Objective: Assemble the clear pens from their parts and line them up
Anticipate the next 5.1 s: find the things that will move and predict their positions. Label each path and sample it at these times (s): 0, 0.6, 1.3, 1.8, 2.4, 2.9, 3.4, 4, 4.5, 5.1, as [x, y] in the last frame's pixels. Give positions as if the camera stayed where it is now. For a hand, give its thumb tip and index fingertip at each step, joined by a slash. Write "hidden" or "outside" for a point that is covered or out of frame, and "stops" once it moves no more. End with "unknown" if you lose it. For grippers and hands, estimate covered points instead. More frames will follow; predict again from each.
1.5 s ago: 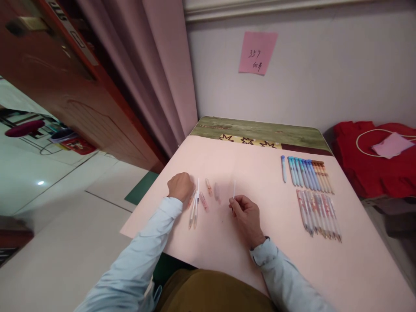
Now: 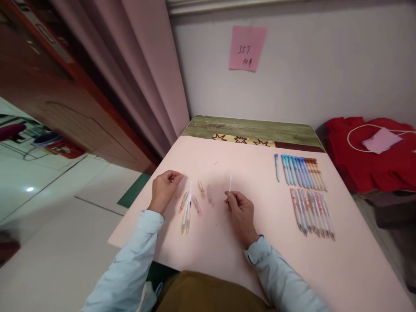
thin white pen refill: [230, 185] [233, 190] [226, 189] [241, 191] [244, 192] [250, 190] [234, 197] [216, 194] [228, 188] [234, 190]
clear gray lower pen barrel: [209, 194] [209, 194] [209, 194] [214, 196] [213, 193] [226, 203] [226, 204] [220, 207] [229, 197] [232, 200]
left hand: [181, 176]/[180, 178] [188, 221]/[182, 226] [201, 199]/[200, 201] [215, 193]/[208, 197] [215, 194]/[211, 198] [222, 207]/[220, 208] [225, 210]/[222, 210] [224, 206]/[218, 209] [168, 201]/[163, 201] [175, 210]/[170, 213]
right hand: [229, 193]/[225, 195] [231, 198]/[227, 198] [228, 202]/[227, 203] [230, 200]/[234, 199] [241, 193]/[238, 198] [246, 193]/[242, 199] [236, 202]/[231, 199] [220, 215]/[219, 209] [231, 204]/[228, 200] [232, 203]/[232, 202]

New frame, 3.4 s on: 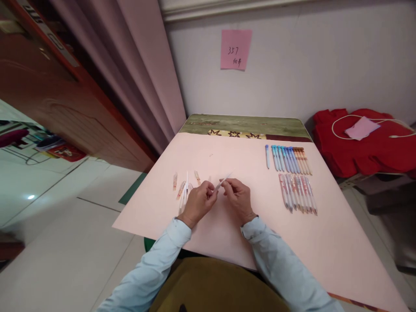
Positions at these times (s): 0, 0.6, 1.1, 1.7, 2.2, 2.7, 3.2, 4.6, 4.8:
thin white pen refill: [224, 179] [208, 177] [219, 172] [225, 174] [225, 173] [225, 173] [209, 177] hidden hidden
orange patterned upper pen barrel: [198, 177] [198, 177] [198, 177] [198, 177] [198, 177] [198, 172] [198, 166] [202, 174] [203, 174]
left hand: [217, 192]/[214, 193] [214, 186]/[210, 190] [165, 185]/[162, 187] [172, 195]/[168, 198] [182, 195]/[176, 201] [201, 179]/[196, 185] [199, 163]/[202, 168] [207, 173]/[207, 174] [208, 174]/[207, 174]
right hand: [225, 183]/[222, 182] [211, 194]/[211, 190] [221, 186]/[220, 184] [223, 185]/[223, 185] [223, 185]/[223, 185] [223, 185]/[223, 185] [217, 192]/[214, 192] [225, 184]/[227, 183] [225, 183]/[227, 183]

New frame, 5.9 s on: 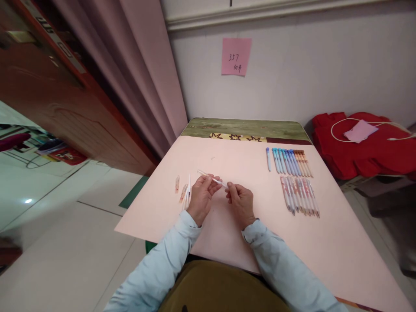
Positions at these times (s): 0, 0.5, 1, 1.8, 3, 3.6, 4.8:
clear gray lower pen barrel: [224, 185] [223, 186] [222, 186] [220, 187] [283, 197] [279, 195] [274, 200]
orange patterned upper pen barrel: [207, 175] [208, 175] [207, 175] [207, 174] [278, 182] [274, 183] [268, 183]
left hand: [213, 175]/[212, 178] [213, 175]/[212, 177] [213, 175]/[212, 177] [212, 176]/[213, 178] [220, 198]/[220, 199] [183, 205]/[184, 205] [173, 209]/[172, 212]
right hand: [229, 183]/[226, 194] [230, 183]/[224, 196] [222, 187]/[224, 187] [220, 189]/[222, 191] [285, 198]/[287, 203] [282, 199]/[290, 204] [201, 193]/[200, 196]

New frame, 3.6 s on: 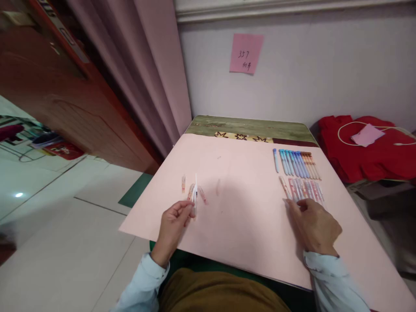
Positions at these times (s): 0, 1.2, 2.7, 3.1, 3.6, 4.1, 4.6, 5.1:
clear lower pen barrel with refill: [192, 199] [192, 199] [240, 198] [241, 194] [234, 200] [227, 200] [228, 197] [234, 195]
pink patterned upper pen barrel: [202, 195] [202, 195] [202, 195] [202, 195] [206, 188] [208, 173] [215, 177] [216, 182]
left hand: [194, 205]/[193, 205] [182, 208]/[180, 212] [217, 191]/[215, 192] [198, 179]/[196, 183] [208, 195]/[205, 199] [212, 171]/[211, 175] [220, 178]/[218, 182] [224, 185]/[222, 187]
right hand: [293, 201]/[300, 205] [209, 192]/[208, 196] [241, 192]/[239, 199] [240, 197]/[242, 194] [234, 201]/[236, 200] [230, 208]/[229, 208] [231, 204]/[230, 203] [238, 200]/[240, 200]

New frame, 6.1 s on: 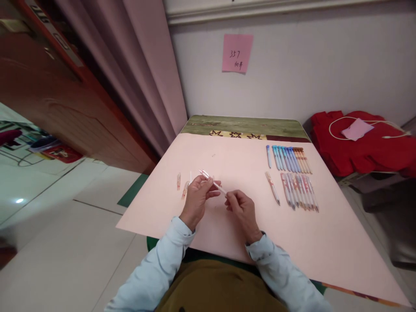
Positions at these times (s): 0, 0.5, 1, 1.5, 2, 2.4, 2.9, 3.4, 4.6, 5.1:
orange patterned upper pen barrel: [268, 178] [268, 178] [268, 178] [268, 178] [268, 178] [278, 179] stops
clear lower pen barrel with refill: [222, 192] [223, 192] [222, 193] [219, 196] [223, 203] [253, 201] [278, 192] stops
pink patterned upper pen barrel: [207, 176] [208, 175] [209, 176] [210, 179] [216, 182] [249, 181] [273, 175] stops
clear lower pen barrel with refill: [190, 201] [190, 201] [190, 201] [190, 201] [190, 201] [190, 201] [190, 201] [190, 201] [188, 197] [227, 191]
left hand: [214, 178]/[211, 181] [215, 178]/[213, 182] [216, 179]/[214, 182] [215, 182]/[214, 186] [222, 186]/[219, 190] [254, 186]/[250, 188] [278, 180]/[277, 181] [273, 187]/[275, 184] [175, 191]/[175, 194] [194, 182]/[195, 185]
right hand: [228, 193]/[226, 199] [225, 195]/[226, 195] [228, 193]/[223, 203] [220, 198]/[220, 206] [274, 188]/[280, 191] [280, 189]/[286, 195] [294, 189]/[297, 202] [286, 189]/[292, 203] [191, 203]/[195, 206] [228, 195]/[229, 195]

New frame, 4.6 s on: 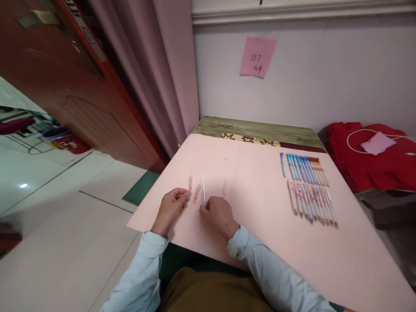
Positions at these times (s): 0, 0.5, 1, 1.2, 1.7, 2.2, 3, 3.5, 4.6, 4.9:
clear lower pen barrel with refill: [204, 200] [246, 199] [242, 201] [242, 200] [240, 203] [238, 202] [242, 199] stops
orange patterned upper pen barrel: [197, 193] [198, 190] [198, 187] [197, 184] [219, 177] [222, 178] [227, 182] [229, 184] [226, 180] [227, 180]
left hand: [191, 193]/[189, 196] [210, 185]/[211, 188] [199, 195]/[196, 196] [196, 190]/[195, 187] [224, 179]/[223, 180] [227, 179]/[227, 182] [235, 187]/[230, 183] [238, 188]/[237, 189] stops
right hand: [205, 207]/[208, 210] [245, 202]/[245, 201] [241, 206]/[241, 206] [242, 206]/[240, 205] [241, 212]/[238, 209] [241, 212]/[237, 209] [242, 205]/[243, 198] [251, 199]/[245, 210] [244, 202]/[243, 206] [240, 204]/[244, 202]

